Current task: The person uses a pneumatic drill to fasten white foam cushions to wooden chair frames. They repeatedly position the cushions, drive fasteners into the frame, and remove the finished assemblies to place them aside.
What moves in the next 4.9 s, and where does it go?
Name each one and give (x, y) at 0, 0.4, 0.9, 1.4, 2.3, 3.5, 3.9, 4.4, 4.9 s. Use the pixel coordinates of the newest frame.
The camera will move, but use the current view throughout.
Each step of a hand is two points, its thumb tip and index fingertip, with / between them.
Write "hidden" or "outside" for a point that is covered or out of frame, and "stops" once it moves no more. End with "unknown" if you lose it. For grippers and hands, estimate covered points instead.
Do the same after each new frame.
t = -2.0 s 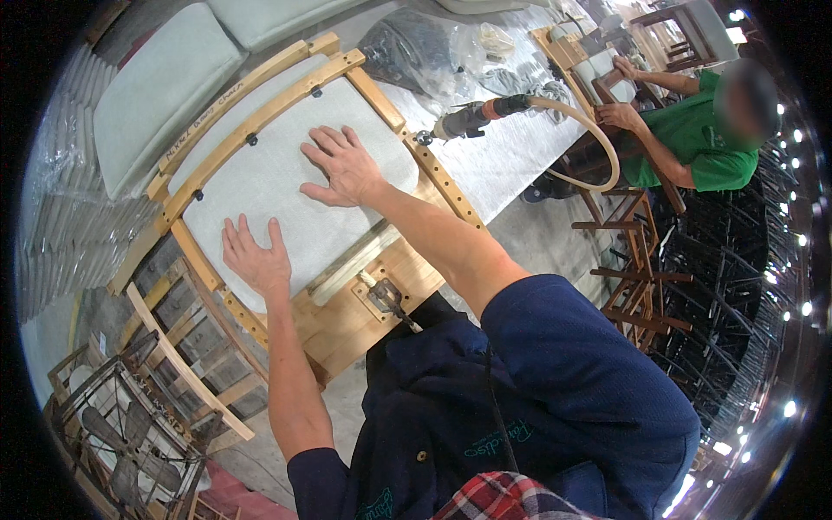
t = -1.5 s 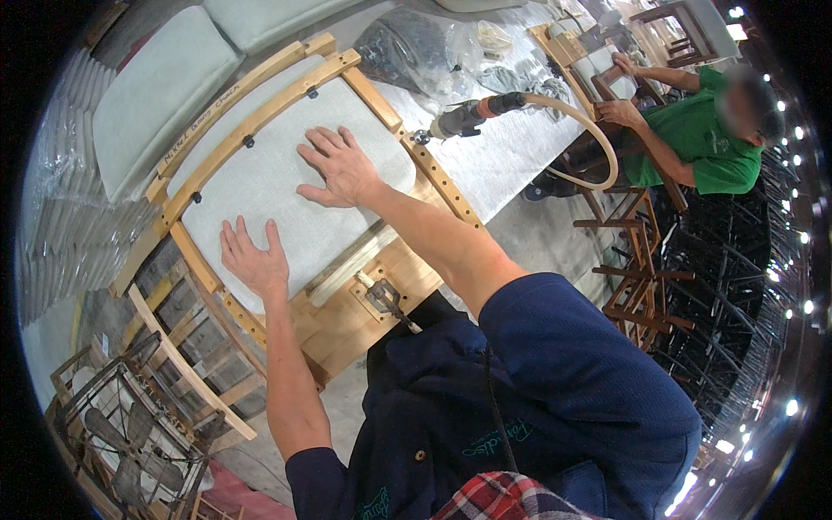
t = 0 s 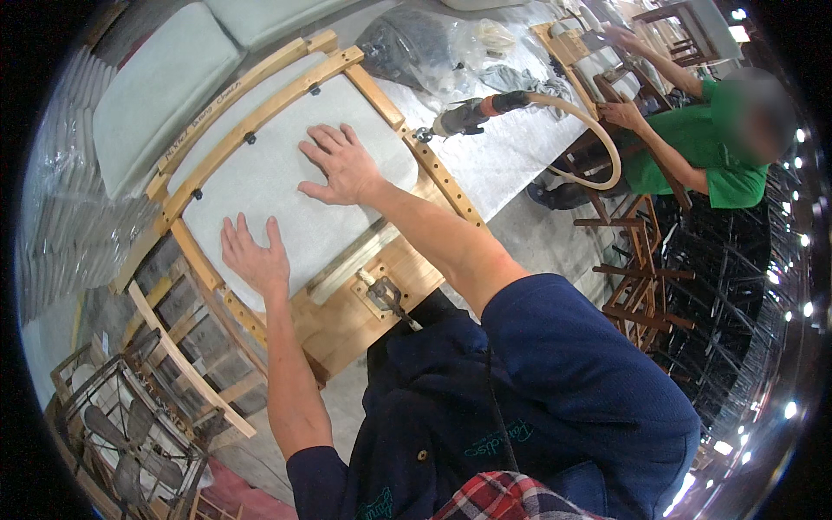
left hand: (272, 220)/(240, 214) (275, 217)/(243, 212) (279, 212)/(244, 208) (295, 217)/(252, 210) (303, 226)/(260, 216) (284, 226)/(258, 222) (324, 209)/(341, 196) (315, 235)/(322, 222) (318, 246)/(323, 243)
right hand: (304, 188)/(306, 142) (311, 184)/(313, 143) (397, 236)/(398, 210) (417, 263)/(415, 237) (464, 134)/(463, 130) (462, 136)/(463, 134) (396, 208)/(391, 197) (452, 152)/(449, 138) (448, 148)/(448, 144)

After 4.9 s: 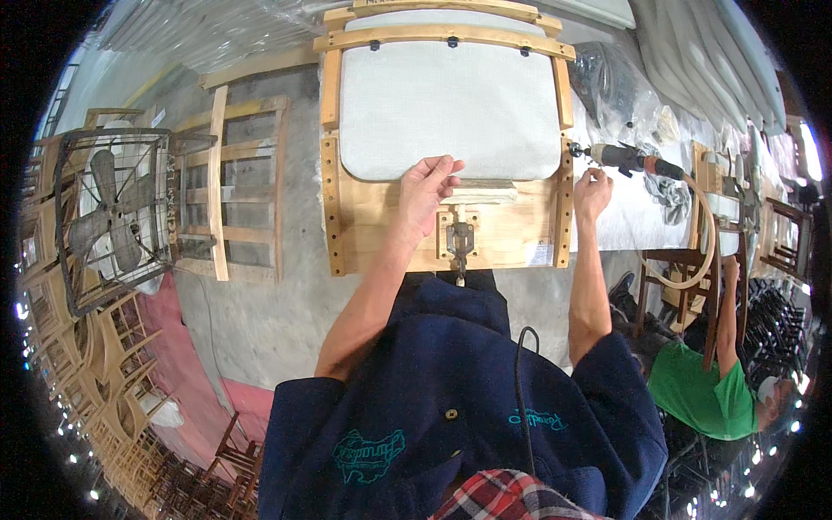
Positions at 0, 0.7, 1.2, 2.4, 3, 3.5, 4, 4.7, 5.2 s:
pneumatic drill with air hose: (628, 159) (628, 159) (673, 159) (645, 189) (640, 135) (622, 88) (569, 42) (532, 4) (534, 6)
small black screw: hidden hidden hidden (491, 138) (485, 90) (480, 59) (457, 38) (449, 36) (446, 36)
left hand: (450, 158)/(452, 160) (451, 147)/(460, 147) (448, 138)/(462, 142) (478, 128)/(492, 135) (472, 115)/(465, 97) (453, 47)/(445, 28) (453, 44)/(449, 32) stops
right hand: (582, 174)/(584, 172) (588, 169)/(610, 175) (645, 130)/(653, 124) (623, 152)/(626, 136) (618, 103)/(622, 91) (594, 64)/(600, 54) (533, 22)/(542, 17) (490, 2)/outside (495, 8)/(492, 14)

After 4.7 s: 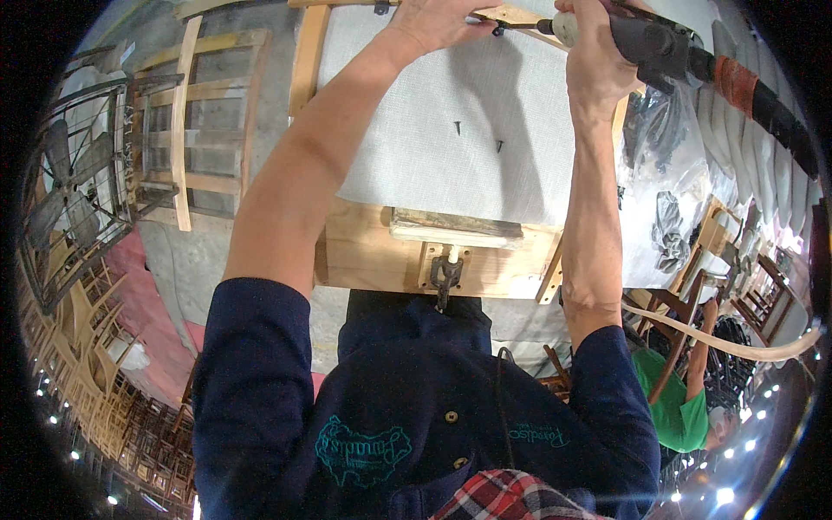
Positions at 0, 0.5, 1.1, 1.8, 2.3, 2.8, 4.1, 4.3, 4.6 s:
pneumatic drill with air hose: (653, 45) (663, 60) (652, 53) (639, 28) (628, 4) (635, 9) (624, 8) (627, 12) (631, 12)
right hand: (585, 2)/outside (595, 19)/(586, 24) (591, 12)/(577, 18) outside outside outside outside outside outside

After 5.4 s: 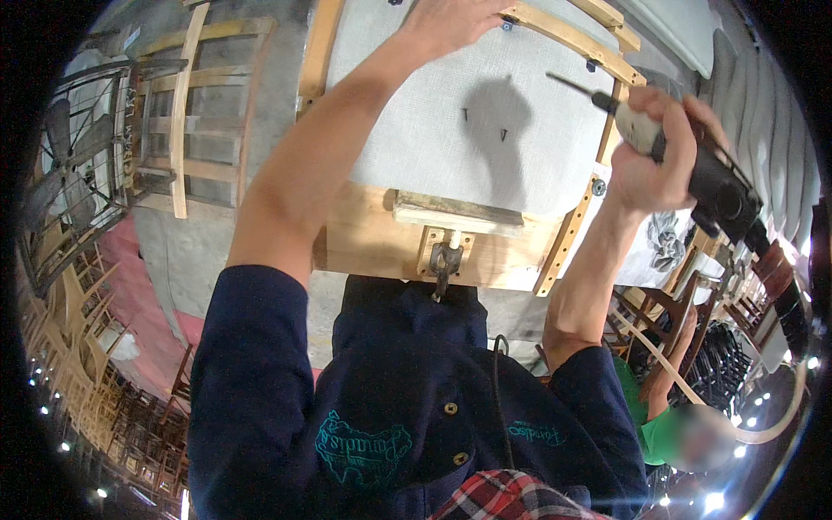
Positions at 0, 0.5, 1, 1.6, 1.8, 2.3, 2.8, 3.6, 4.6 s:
pneumatic drill with air hose: (702, 172) (693, 238) (702, 279) (697, 277) (706, 255) (710, 184) (710, 142) (717, 128) (708, 98)
small black screw: (465, 114) (514, 113) (564, 114) (600, 112) (628, 110) (620, 83) (616, 71) (613, 71) (602, 69)
left hand: (503, 26)/(511, 8) (459, 117)/(473, 109) (552, 92)/(551, 91) (596, 98)/(588, 94) (592, 79)/(582, 59) (587, 64)/(594, 44) (585, 63)/(595, 45) stops
right hand: (645, 116)/(649, 98) (657, 177)/(661, 176) (687, 222)/(715, 218) (702, 236)/(718, 230) (708, 211)/(721, 209) (698, 138)/(710, 136) (693, 100)/(697, 95) (695, 89)/(704, 83) (666, 63)/(664, 64)

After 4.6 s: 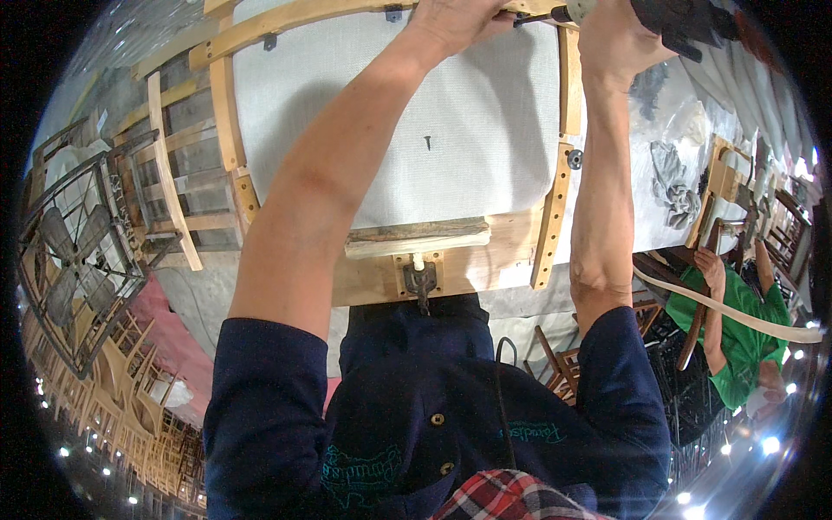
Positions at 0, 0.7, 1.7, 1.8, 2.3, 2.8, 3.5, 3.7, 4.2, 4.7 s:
pneumatic drill with air hose: (667, 13) (659, 8) (654, 10) (654, 9) (711, 195) (688, 278) (606, 254) (551, 278) outside outside
small black screw: (428, 142) (428, 142) (428, 142) (428, 142) (428, 142) (428, 133) (319, 130) (317, 123) (206, 107) (215, 83)
left hand: (506, 21)/outside (506, 24)/outside (504, 22)/outside (506, 23)/outside (472, 58)/(483, 38) (418, 129)/(425, 120) (309, 119)/(322, 114) (308, 114)/(324, 100) (260, 34)/(244, 14) (282, 34)/(269, 17)
right hand: outside outside outside outside (643, 124)/(665, 101) (663, 211)/(697, 173) (545, 181)/(573, 85) (438, 173)/(418, 135) outside outside

